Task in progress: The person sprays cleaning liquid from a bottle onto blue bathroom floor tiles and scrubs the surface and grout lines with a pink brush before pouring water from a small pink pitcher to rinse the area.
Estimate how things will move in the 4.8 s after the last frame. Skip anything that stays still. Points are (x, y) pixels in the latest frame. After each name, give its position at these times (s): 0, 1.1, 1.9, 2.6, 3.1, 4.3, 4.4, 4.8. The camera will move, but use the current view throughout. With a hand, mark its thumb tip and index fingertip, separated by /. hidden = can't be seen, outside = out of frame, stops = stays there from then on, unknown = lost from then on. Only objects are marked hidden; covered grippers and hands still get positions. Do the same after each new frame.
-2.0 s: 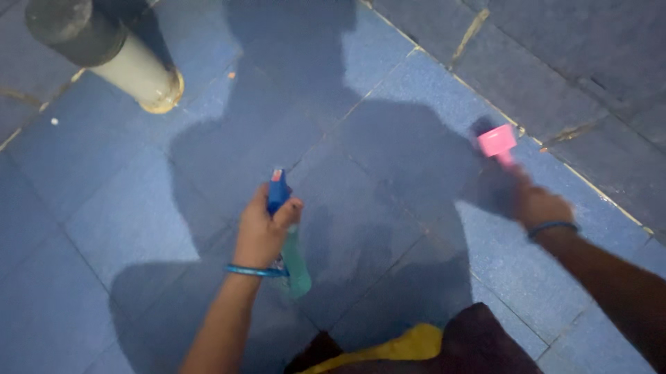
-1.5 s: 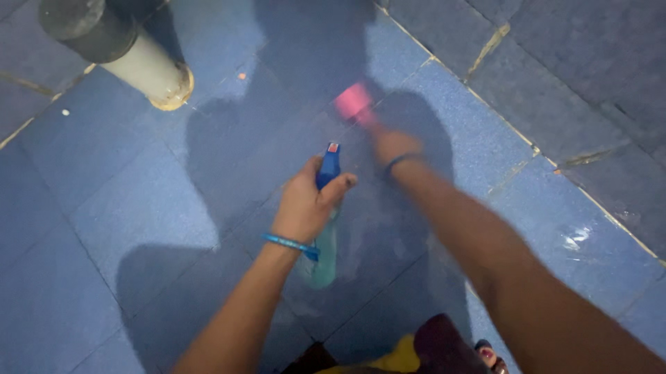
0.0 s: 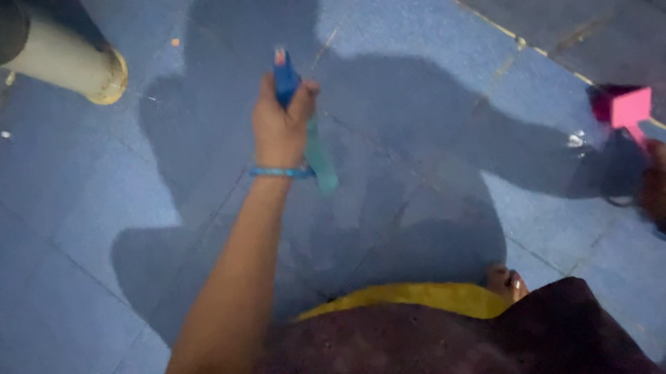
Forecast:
spray bottle with blue nozzle: (302, 119) (358, 175) (316, 227) (389, 182) (470, 179) (331, 153) (328, 136) (380, 151)
pink scrub brush: (634, 126) (655, 180) (619, 147) (593, 99) (541, 140) (286, 179) (283, 177) (650, 172)
left hand: (309, 84)/(298, 76) (379, 143)/(352, 126) (325, 198)/(318, 186) (418, 159)/(401, 151) (534, 171)/(486, 140) (367, 142)/(335, 118) (367, 127)/(333, 97) (421, 152)/(394, 119)
right hand: (631, 198)/(640, 181) (655, 222)/(664, 194) (627, 171)/(632, 163) (602, 125)/(613, 108) (575, 168)/(578, 178) (344, 202)/(325, 184) (340, 191)/(326, 173) (641, 203)/(656, 195)

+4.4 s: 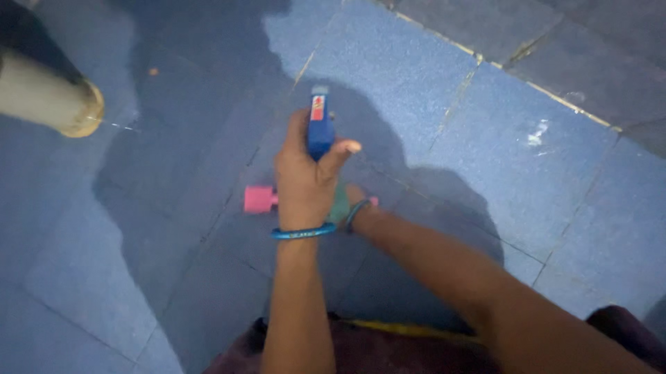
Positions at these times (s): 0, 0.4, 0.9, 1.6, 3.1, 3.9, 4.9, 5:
spray bottle with blue nozzle: (325, 156) (371, 166) (479, 262) (504, 258) (547, 218) (642, 224) (476, 194) (466, 196)
pink scrub brush: (273, 198) (600, 166) hidden hidden (649, 206) hidden (479, 196) (581, 240)
left hand: (361, 145)/(325, 120) (411, 164)/(381, 136) (568, 283)/(500, 223) (566, 248)/(522, 218) (621, 235)/(556, 195) outside/(651, 184) (512, 216)/(487, 172) (504, 215)/(481, 173)
right hand: (329, 207)/(314, 191) (598, 193)/(609, 186) (389, 286)/(391, 264) (430, 274)/(432, 236) (628, 233)/(643, 216) (454, 212)/(454, 201) (485, 233)/(486, 205) (570, 280)/(583, 257)

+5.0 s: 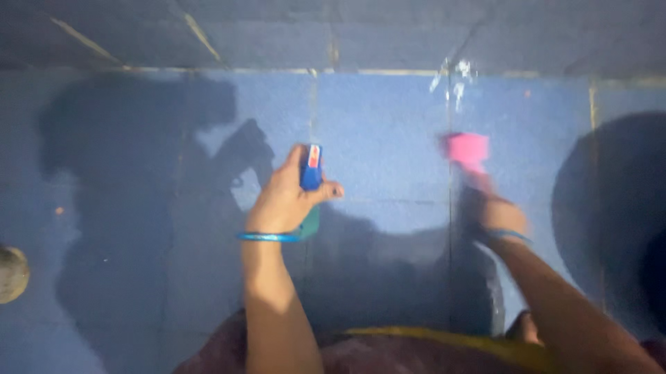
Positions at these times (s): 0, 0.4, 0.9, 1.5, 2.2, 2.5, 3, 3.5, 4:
spray bottle with blue nozzle: (311, 187) (315, 184) (325, 172) (327, 157) (367, 162) (340, 171) (367, 167) (355, 174) (329, 160)
pink scrub brush: (475, 166) (411, 185) (583, 194) (488, 107) (392, 96) (662, 127) (471, 144) (562, 132) (660, 118)
left hand: (342, 188)/(316, 164) (345, 178)/(313, 162) (349, 164)/(322, 150) (349, 154)/(327, 135) (388, 158)/(364, 138) (361, 164)/(341, 145) (389, 155)/(366, 139) (369, 158)/(354, 138) (343, 154)/(326, 139)
right hand: (484, 203)/(485, 178) (424, 228)/(425, 200) (547, 223)/(555, 236) (492, 139)/(502, 126) (411, 134)/(402, 113) (623, 127)/(633, 128) (474, 186)/(475, 197) (372, 196)/(367, 188) (609, 141)/(619, 133)

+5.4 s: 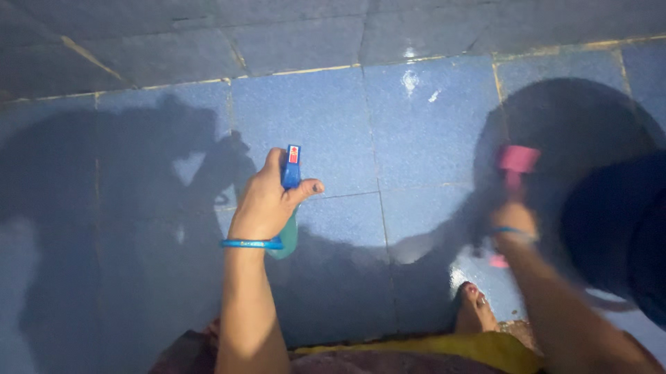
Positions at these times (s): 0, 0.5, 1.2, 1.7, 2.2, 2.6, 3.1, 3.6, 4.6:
spray bottle with blue nozzle: (288, 197) (273, 202) (301, 171) (376, 210) (351, 218) (350, 193) (347, 165) (329, 163) (334, 178)
pink scrub brush: (515, 177) (529, 170) (552, 94) (550, 130) (547, 167) (545, 198) (387, 112) (426, 140) (490, 173)
left hand: (325, 185)/(288, 172) (302, 188)/(273, 170) (327, 161)/(304, 145) (420, 179)/(392, 181) (384, 186)/(369, 184) (379, 164)/(358, 156) (371, 153)/(350, 138) (349, 143)/(332, 133) (366, 158)/(338, 143)
right hand: (480, 218)/(494, 198) (483, 219)/(487, 209) (510, 118)/(517, 110) (377, 220)/(378, 208) (329, 261)/(333, 257) (514, 232)/(533, 222) (409, 139)/(404, 115) (446, 178)/(441, 145) (488, 203)/(493, 205)

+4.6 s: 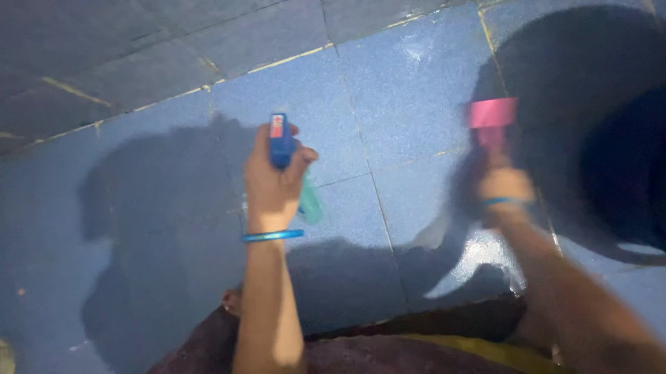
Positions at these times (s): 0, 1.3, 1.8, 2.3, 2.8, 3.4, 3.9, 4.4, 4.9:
spray bottle with blue nozzle: (293, 166) (175, 192) (291, 213) (275, 235) (249, 224) (258, 210) (345, 193) (425, 152) (488, 172)
pink scrub brush: (492, 132) (552, 178) (335, 234) (324, 280) (404, 213) (452, 244) (582, 141) (546, 125) (509, 197)
left hand: (319, 141)/(296, 130) (168, 166)/(166, 151) (330, 207)/(300, 182) (314, 237)/(288, 201) (291, 220)/(263, 197) (304, 205)/(270, 185) (380, 203)/(355, 176) (458, 156)/(434, 130) (524, 189)/(497, 153)
right hand: (493, 165)/(500, 166) (543, 196)/(549, 187) (365, 260)/(349, 241) (361, 297)/(341, 277) (431, 255)/(432, 225) (470, 266)/(471, 242) (532, 175)/(549, 161) (515, 196)/(511, 163) (528, 234)/(525, 194)

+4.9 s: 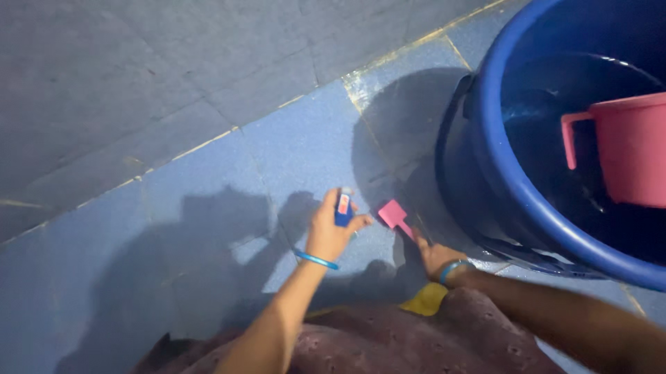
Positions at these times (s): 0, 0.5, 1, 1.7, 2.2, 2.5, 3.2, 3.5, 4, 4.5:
spray bottle with blue nozzle: (344, 212) (397, 246) (439, 268) (397, 337) (429, 258) (414, 217) (389, 227) (378, 215) (354, 209) (355, 193)
pink scrub brush: (401, 223) (377, 209) (418, 234) (350, 305) (389, 226) (386, 189) (438, 168) (429, 151) (441, 164) (497, 129)
large blue bucket: (578, 140) (578, 140) (600, 128) (462, 145) (206, 161) (152, 177) stops
small pink pitcher: (631, 149) (631, 149) (644, 147) (468, 173) (223, 182) (178, 197) stops
left hand: (372, 220)/(349, 196) (415, 272)/(391, 202) (493, 190)/(528, 174) (328, 227)/(345, 201) (142, 280)/(131, 248) (284, 357)/(292, 339) (400, 240)/(389, 208) (387, 224)/(374, 191) (366, 217)/(348, 187) (371, 193)/(353, 172)
right hand: (421, 252)/(414, 218) (384, 260)/(389, 233) (448, 276)/(428, 249) (410, 329)/(387, 317) (425, 268)/(414, 251) (400, 237)/(399, 213) (468, 193)/(470, 187) (449, 180)/(444, 162) (464, 200)/(458, 175) (497, 154)/(505, 151)

